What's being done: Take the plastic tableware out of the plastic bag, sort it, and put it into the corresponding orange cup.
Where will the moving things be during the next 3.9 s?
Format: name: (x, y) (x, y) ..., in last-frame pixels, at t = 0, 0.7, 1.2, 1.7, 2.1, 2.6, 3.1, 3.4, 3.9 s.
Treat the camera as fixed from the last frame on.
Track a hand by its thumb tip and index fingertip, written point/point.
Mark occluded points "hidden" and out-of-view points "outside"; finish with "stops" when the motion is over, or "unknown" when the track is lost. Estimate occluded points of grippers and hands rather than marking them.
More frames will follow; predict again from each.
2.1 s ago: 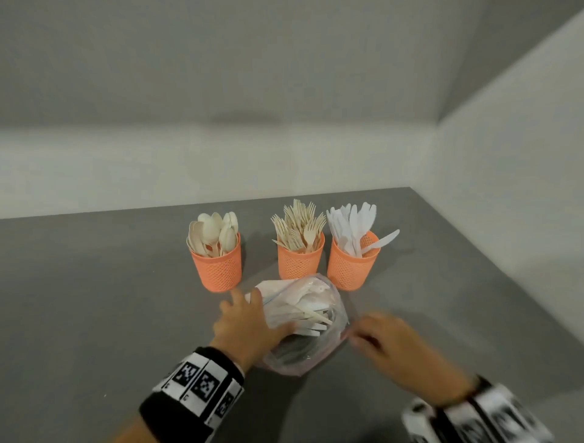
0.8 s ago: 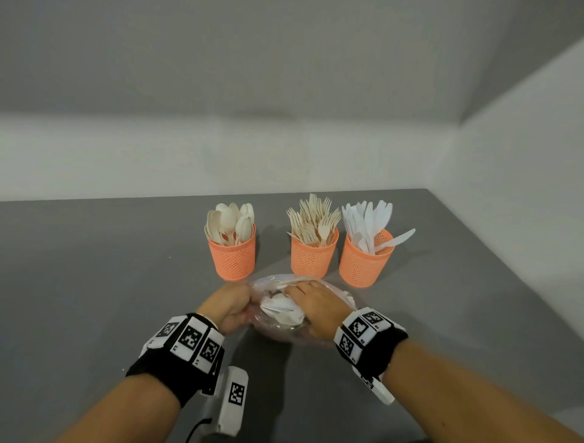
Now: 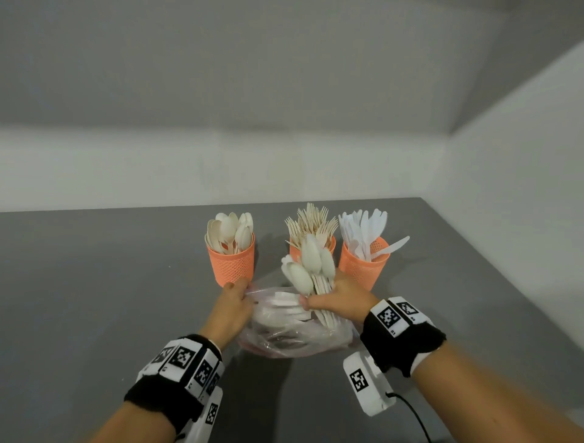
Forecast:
clear plastic zip bag: (294, 327) (307, 348) (311, 341) stops
large bunch of plastic cutlery, mostly spoons: (314, 279) (364, 257) (315, 271) (301, 255) (298, 249) (307, 253) (307, 252) (294, 245) (297, 248)
bunch of white plastic knives: hidden hidden hidden (311, 256) (310, 250) (317, 238) (321, 240) (350, 240) (395, 190)
left hand: (246, 294)/(253, 288) (328, 307)/(316, 275) (340, 280)/(346, 275) (326, 258)/(333, 255) (323, 244)/(332, 243) (323, 244)/(333, 237) (322, 244)/(328, 241) (318, 244)/(322, 239) (319, 257)/(332, 248)
right hand: (297, 305)/(294, 273) (340, 248)/(340, 240) (309, 242)/(302, 235) (358, 224)/(356, 238) (324, 253)/(316, 251) (317, 246)/(310, 240) (313, 257)/(304, 243) (338, 244)/(326, 244) (378, 202)/(382, 195)

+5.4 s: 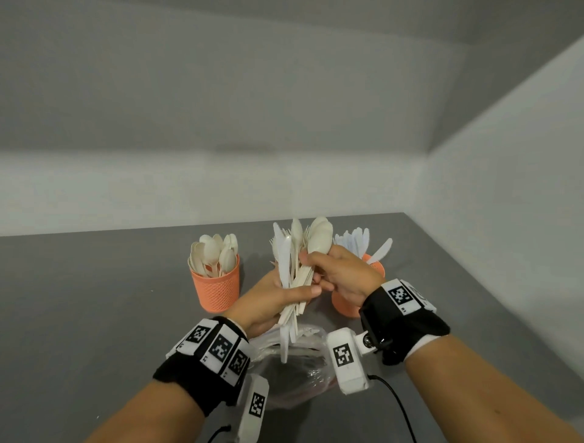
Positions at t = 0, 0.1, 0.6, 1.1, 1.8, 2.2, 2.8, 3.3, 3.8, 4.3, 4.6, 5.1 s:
large bunch of plastic cutlery, mostly spoons: (297, 274) (297, 275) (277, 267) (266, 249) (281, 255) (288, 254) (292, 260) (294, 266) (257, 260) (242, 266) (257, 263) (263, 283)
white plastic knife: (285, 294) (286, 298) (273, 286) (285, 276) (303, 262) (307, 249) (368, 248) hidden hidden hidden hidden hidden
cream plastic fork: hidden hidden hidden hidden (298, 247) (308, 246) (310, 253) (308, 270) (319, 253) (303, 250) hidden hidden
left hand: (319, 291)/(324, 281) (317, 281)/(326, 279) (298, 260)/(307, 259) (292, 239)/(303, 246) (296, 250)/(307, 246) (305, 252)/(313, 250) (311, 264)/(315, 263) (306, 262)/(324, 257) (280, 259)/(278, 265) (255, 256)/(275, 255) (271, 264)/(287, 270) (286, 304)/(290, 296)
right hand: (297, 256)/(298, 269) (296, 257)/(294, 269) (287, 261)/(285, 250) (281, 294)/(280, 275) (292, 261)/(281, 262) (318, 257)/(310, 261) (366, 234)/(363, 237) (296, 249)/(306, 260) (330, 223)/(327, 214) (307, 252)/(302, 248) (252, 244)/(255, 225) (239, 286)/(240, 273)

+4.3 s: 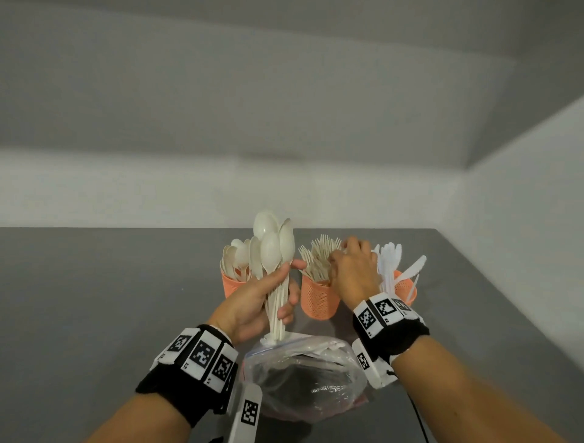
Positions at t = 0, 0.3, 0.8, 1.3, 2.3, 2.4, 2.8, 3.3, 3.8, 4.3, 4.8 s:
clear plastic zip bag: (304, 377) (304, 377) (304, 377) (304, 377) (304, 377) (304, 377) (304, 377) (304, 377) (304, 377) (304, 377) (304, 349)
large bunch of plastic cutlery, mostly spoons: (275, 272) (289, 270) (293, 291) (299, 212) (248, 251) (249, 253) (253, 257) hidden hidden hidden hidden
cream plastic spoon: hidden hidden hidden hidden hidden (276, 305) (276, 305) (272, 314) (271, 234) hidden hidden
left hand: (289, 263)/(308, 264) (303, 273)/(318, 280) (316, 314)/(320, 306) (249, 267)/(217, 224) (260, 284)/(231, 232) (260, 284)/(231, 233) (256, 286)/(228, 235) (256, 284)/(228, 240) (256, 284)/(231, 240) (252, 275)/(220, 239) (266, 334)/(272, 334)
right hand: (336, 262)/(331, 258) (286, 251)/(289, 233) (271, 292)/(273, 279) (282, 209)/(286, 205) (258, 224)/(248, 222) (262, 232)/(250, 234) (289, 218)/(274, 215) (270, 324)/(262, 310) (265, 230)/(266, 215) (264, 255)/(264, 243) (316, 359)/(301, 335)

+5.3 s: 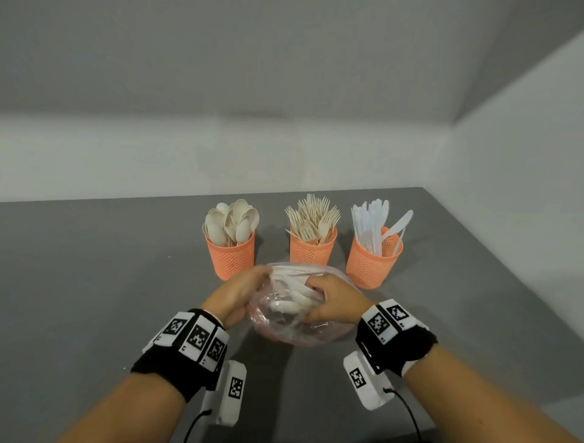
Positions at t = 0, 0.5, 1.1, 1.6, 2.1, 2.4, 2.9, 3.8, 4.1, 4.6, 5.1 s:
clear plastic zip bag: (299, 306) (307, 308) (295, 314) (300, 331) stops
small bunch of plastic spoons: (297, 294) (311, 285) (374, 262) (320, 269) (314, 271) (308, 264) (312, 257) (259, 197) (251, 193) (238, 220) hidden
white plastic knife: hidden hidden hidden hidden (328, 276) (384, 220) (391, 241) stops
left hand: (276, 274)/(290, 275) (271, 302)/(287, 274) (257, 293)/(262, 279) (336, 273)/(332, 246) (328, 264)/(344, 281) (318, 258)/(333, 267) (321, 249)/(338, 247) (230, 252)/(199, 208) (240, 249)/(211, 207) (244, 250)/(221, 210) (218, 243)/(199, 222)
right hand: (298, 318)/(316, 303) (297, 314)/(287, 287) (362, 241)/(360, 255) (307, 245)/(299, 244) (323, 253)/(322, 268) (378, 207)/(382, 211) (389, 229)/(395, 203) (254, 181)/(264, 168) (244, 183)/(250, 167) (239, 218)/(240, 201) (300, 297)/(295, 267)

